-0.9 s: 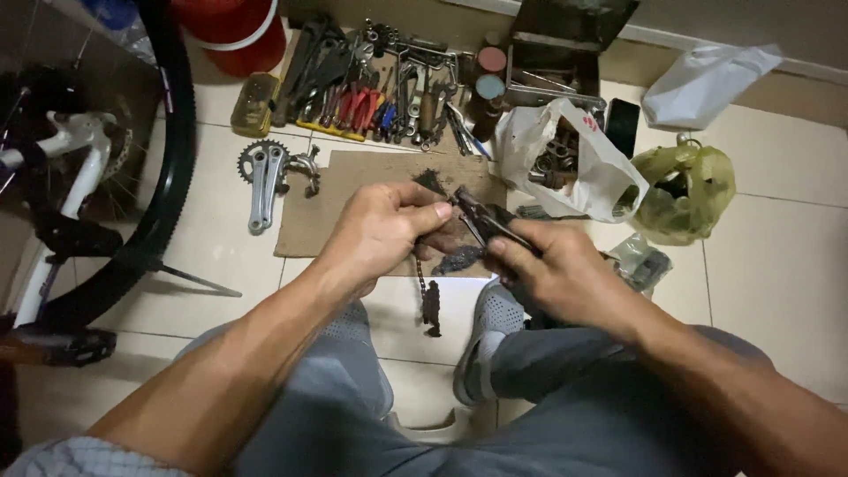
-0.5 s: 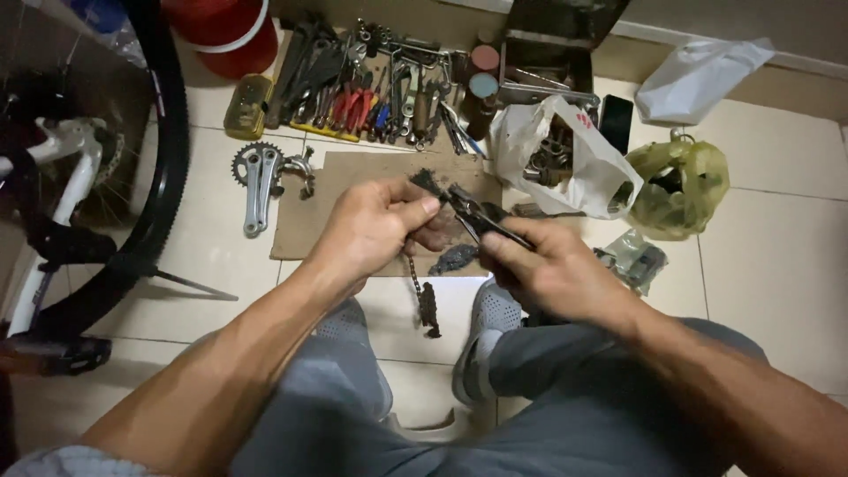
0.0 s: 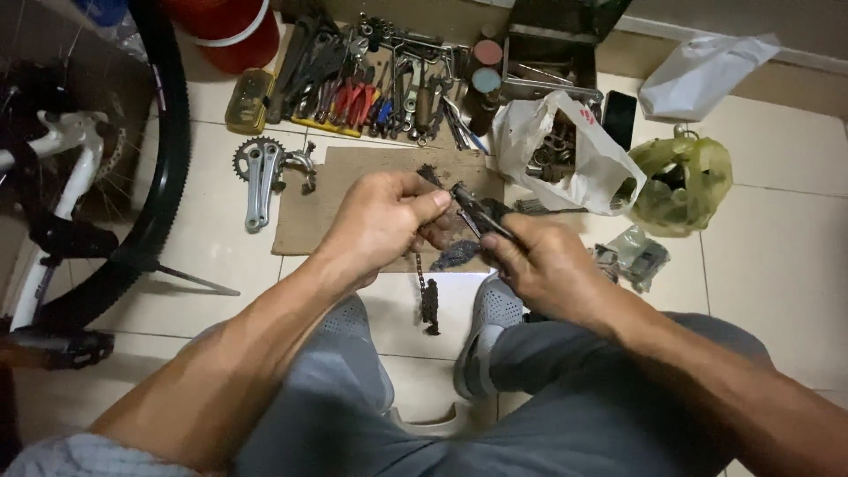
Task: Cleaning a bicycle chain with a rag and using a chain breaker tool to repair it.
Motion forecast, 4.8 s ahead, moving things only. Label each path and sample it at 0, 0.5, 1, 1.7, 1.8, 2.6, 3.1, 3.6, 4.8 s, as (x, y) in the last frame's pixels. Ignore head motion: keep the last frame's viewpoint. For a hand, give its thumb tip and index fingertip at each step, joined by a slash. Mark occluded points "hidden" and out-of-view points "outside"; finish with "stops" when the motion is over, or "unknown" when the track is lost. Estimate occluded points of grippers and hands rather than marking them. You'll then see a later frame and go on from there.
right hand: (486, 236)/(499, 260) (483, 233)/(483, 256) (484, 234)/(484, 256) (490, 239)/(482, 271) (490, 239)/(483, 272) (504, 223)/(519, 232) (488, 225)/(503, 242) (490, 234)/(491, 263) (489, 229)/(488, 257)

